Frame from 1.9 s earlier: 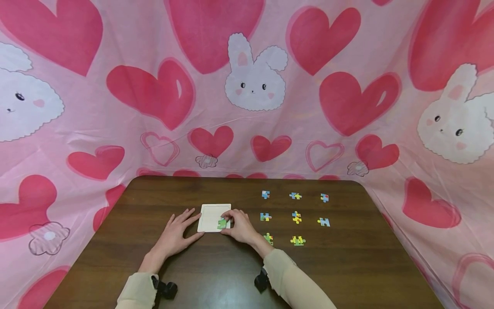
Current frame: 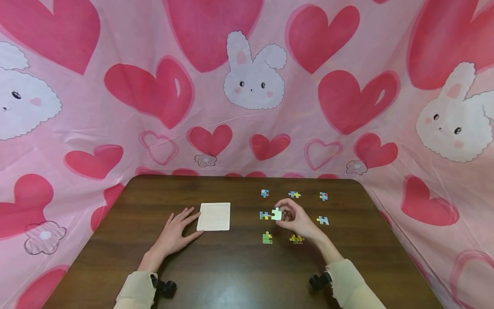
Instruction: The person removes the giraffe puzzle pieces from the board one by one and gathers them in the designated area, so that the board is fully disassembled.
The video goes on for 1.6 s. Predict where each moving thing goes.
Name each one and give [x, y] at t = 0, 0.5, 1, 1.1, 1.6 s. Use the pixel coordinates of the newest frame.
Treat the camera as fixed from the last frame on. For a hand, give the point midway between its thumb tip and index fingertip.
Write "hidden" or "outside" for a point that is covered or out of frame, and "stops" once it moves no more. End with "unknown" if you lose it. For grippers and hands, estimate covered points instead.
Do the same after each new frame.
green corner puzzle piece: [276, 215] [300, 221] [324, 236] [328, 239] hidden
right hand: [277, 217] [301, 224] [324, 239] [327, 241] unknown

